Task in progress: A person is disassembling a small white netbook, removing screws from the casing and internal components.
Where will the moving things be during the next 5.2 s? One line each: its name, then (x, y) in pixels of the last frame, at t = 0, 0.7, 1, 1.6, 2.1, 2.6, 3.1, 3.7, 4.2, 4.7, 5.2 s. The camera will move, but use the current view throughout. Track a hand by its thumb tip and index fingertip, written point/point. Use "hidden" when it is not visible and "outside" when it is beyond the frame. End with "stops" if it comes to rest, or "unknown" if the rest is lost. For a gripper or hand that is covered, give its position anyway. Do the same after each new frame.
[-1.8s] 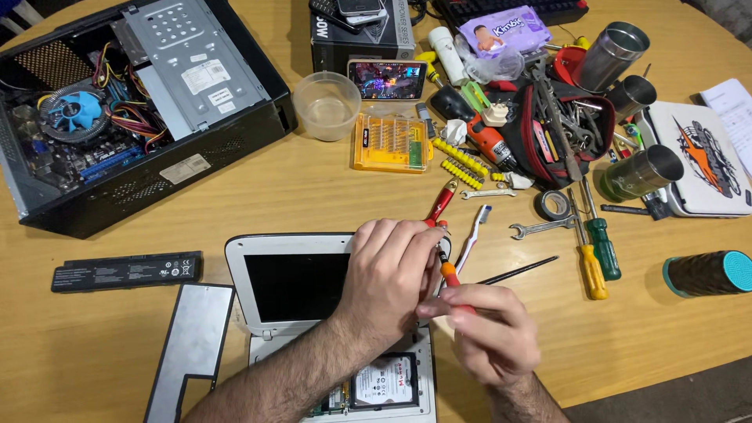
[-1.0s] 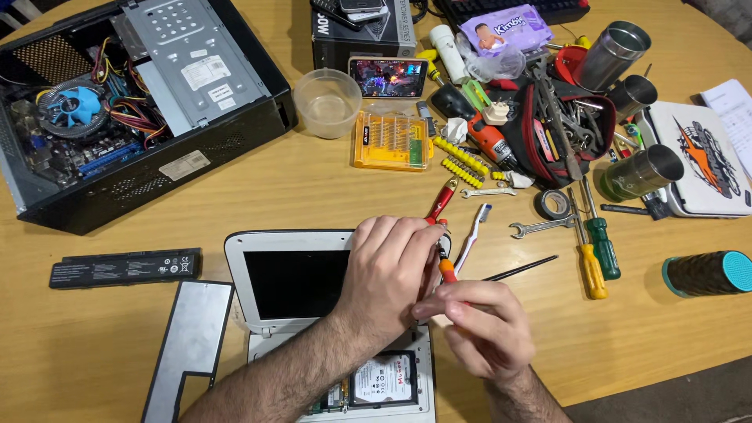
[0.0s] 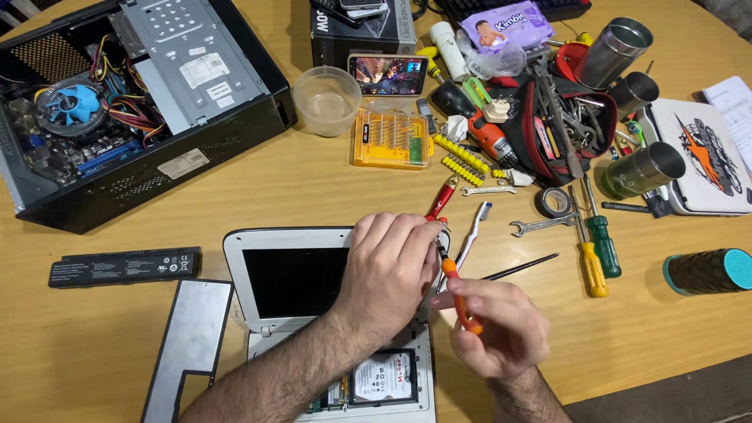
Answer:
red and orange precision screwdriver: (455, 282) (443, 284) (445, 283) (521, 329) (504, 401) (464, 391) (465, 396) (549, 358) (536, 350) (543, 352) (537, 380)
left hand: (431, 237)/(439, 228) (433, 239)/(438, 226) (432, 241)/(439, 226) (429, 249)/(436, 215) (316, 378)/(302, 392) outside outside/(297, 417) outside/(423, 410) (434, 422)/(424, 409) (429, 422)/(422, 411) (418, 413)/(419, 404)
right hand: (461, 330)/(474, 301) (430, 324)/(455, 307) (437, 326)/(463, 309) (564, 343)/(572, 343) (497, 392)/(495, 393) (450, 395)/(455, 404) (454, 392)/(471, 393) (542, 348)/(554, 347) (525, 340)/(540, 346) (534, 341)/(547, 345) (531, 372)/(540, 372)

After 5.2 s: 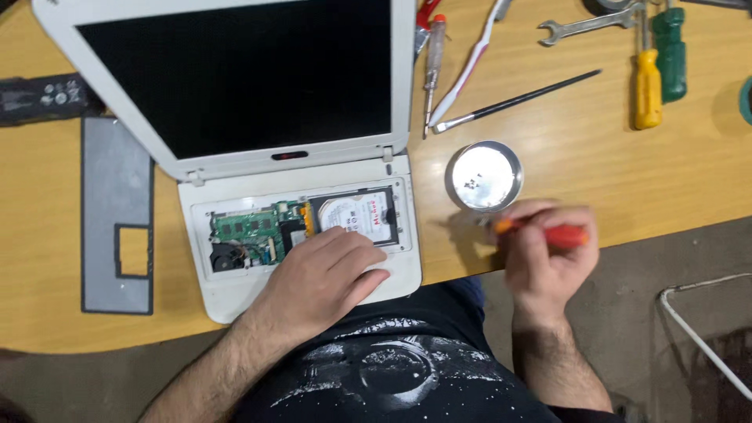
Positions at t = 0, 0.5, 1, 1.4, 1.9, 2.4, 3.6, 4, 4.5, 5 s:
red and orange precision screwdriver: (535, 231) (466, 251) (496, 239) (569, 201) (570, 199) (549, 192) (462, 237) (454, 232) (451, 229) (444, 230)
left hand: (383, 270)/(383, 260) (382, 268)/(376, 260) (382, 269)/(377, 260) (388, 266)/(378, 256) (388, 266)/(378, 257) (387, 265)/(379, 258) (383, 271)/(375, 257) (385, 273)/(375, 258) (384, 267)/(392, 244) (385, 271)/(386, 249)
right hand: (528, 222)/(540, 224) (444, 251)/(474, 246) (480, 231)/(513, 232) (547, 191)/(557, 187) (551, 195)/(557, 189) (526, 181)/(561, 179) (437, 247)/(467, 227) (427, 243)/(455, 225) (426, 239)/(456, 222) (417, 240)/(447, 221)

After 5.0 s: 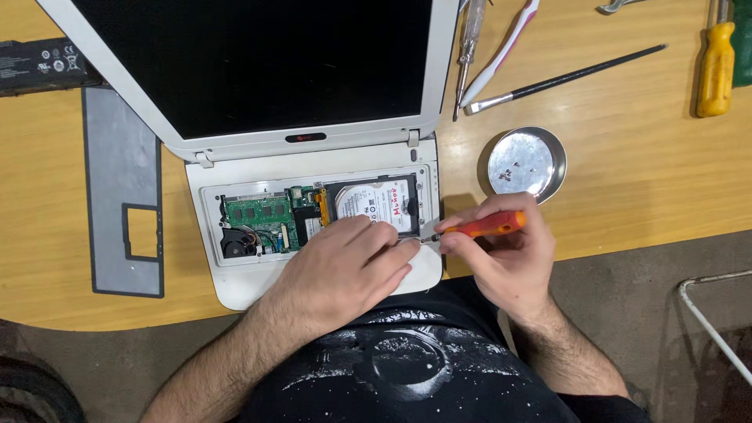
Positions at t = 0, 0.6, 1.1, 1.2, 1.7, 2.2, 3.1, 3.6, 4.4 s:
red and orange precision screwdriver: (476, 228) (482, 227) (465, 252) (470, 246) (478, 237) (484, 242) (471, 260) (440, 248) (429, 256)
left hand: (407, 266)/(410, 246) (409, 273)/(408, 247) (410, 276)/(404, 249) (410, 275)/(403, 251) (406, 271)/(412, 253) (407, 271)/(406, 250) (407, 272)/(402, 256) (395, 262)/(401, 241) (451, 286)/(464, 275)
right hand: (444, 237)/(479, 218) (451, 233)/(485, 217) (432, 248)/(454, 239) (434, 243)/(466, 232) (447, 236)/(479, 229) (453, 238)/(479, 229) (432, 246)/(456, 246) (432, 253)/(424, 235) (439, 259)/(445, 248)

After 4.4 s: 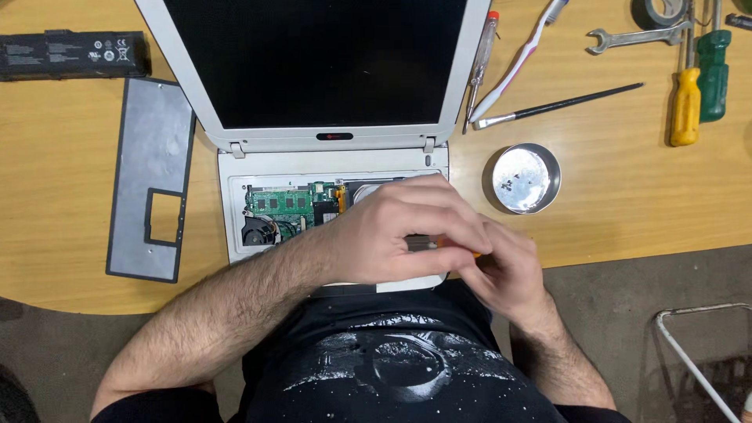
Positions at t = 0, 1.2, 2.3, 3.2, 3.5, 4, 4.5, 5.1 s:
red and orange precision screwdriver: (447, 243) (464, 261) hidden (472, 265) (464, 261) (514, 277) (576, 252) (565, 220)
left hand: (473, 261)/(485, 250) (482, 261)/(492, 258) (479, 266)/(489, 260) (475, 273)/(501, 272) (429, 279)/(434, 242) (390, 283)/(392, 258) (416, 290)/(411, 261) (421, 288)/(418, 257)
right hand: (451, 252)/(456, 243) (437, 244)/(450, 248) (429, 248)/(455, 256) (434, 249)/(458, 254) (436, 262)/(441, 254) (483, 269)/(492, 264) (547, 236)/(571, 238) (541, 206)/(571, 215)

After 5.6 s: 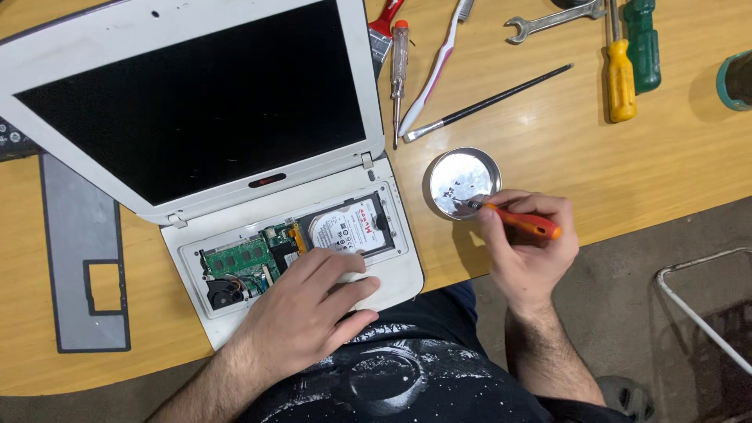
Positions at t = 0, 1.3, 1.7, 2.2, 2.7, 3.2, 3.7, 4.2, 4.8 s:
red and orange precision screwdriver: (515, 220) (542, 235) (534, 238) (353, 277) (343, 266) (346, 264) (348, 273) (357, 279) (366, 285)
left hand: (377, 316)/(370, 286) (371, 309)/(367, 287) (354, 345)/(342, 334) (219, 308)/(197, 303) (175, 284)/(166, 280) (170, 281)/(167, 281) (175, 278)/(181, 259) (183, 279)/(183, 272) (204, 289)/(192, 274)
right hand: (487, 208)/(518, 211) (513, 229)/(552, 231) (508, 235)/(546, 230) (337, 293)/(354, 272) (327, 273)/(343, 265) (332, 274)/(348, 263) (329, 283)/(347, 269) (336, 284)/(355, 274) (343, 288)/(366, 275)

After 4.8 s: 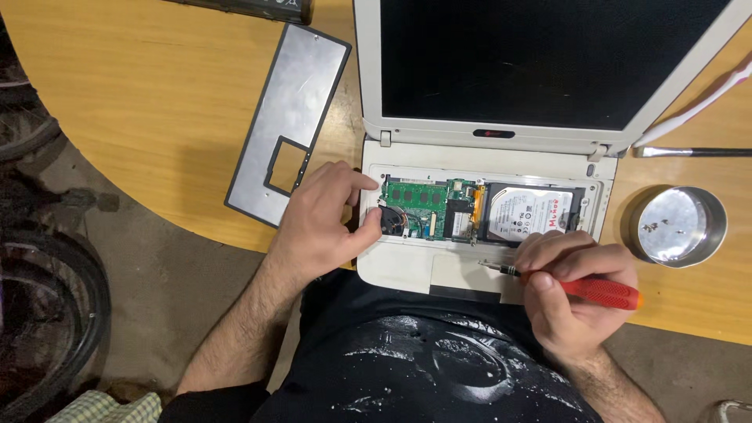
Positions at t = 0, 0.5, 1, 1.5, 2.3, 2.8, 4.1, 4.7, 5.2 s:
red and orange precision screwdriver: (566, 284) (638, 291) (606, 277) (606, 274) (608, 271) (614, 268) (439, 196) (434, 208) (508, 170)
left hand: (373, 211)/(370, 192) (364, 204)/(366, 177) (360, 199)/(361, 178) (356, 206)/(376, 182) (358, 197)/(380, 178) (383, 238)/(375, 234) (395, 263)/(382, 242) (396, 262)/(392, 236) (394, 260)/(387, 240)
right hand: (539, 275)/(566, 274) (609, 279)/(643, 278) (578, 263)/(604, 265) (585, 257)/(611, 263) (587, 258)/(613, 259) (589, 255)/(616, 256) (416, 215)/(440, 178) (414, 225)/(432, 191) (481, 177)/(527, 144)

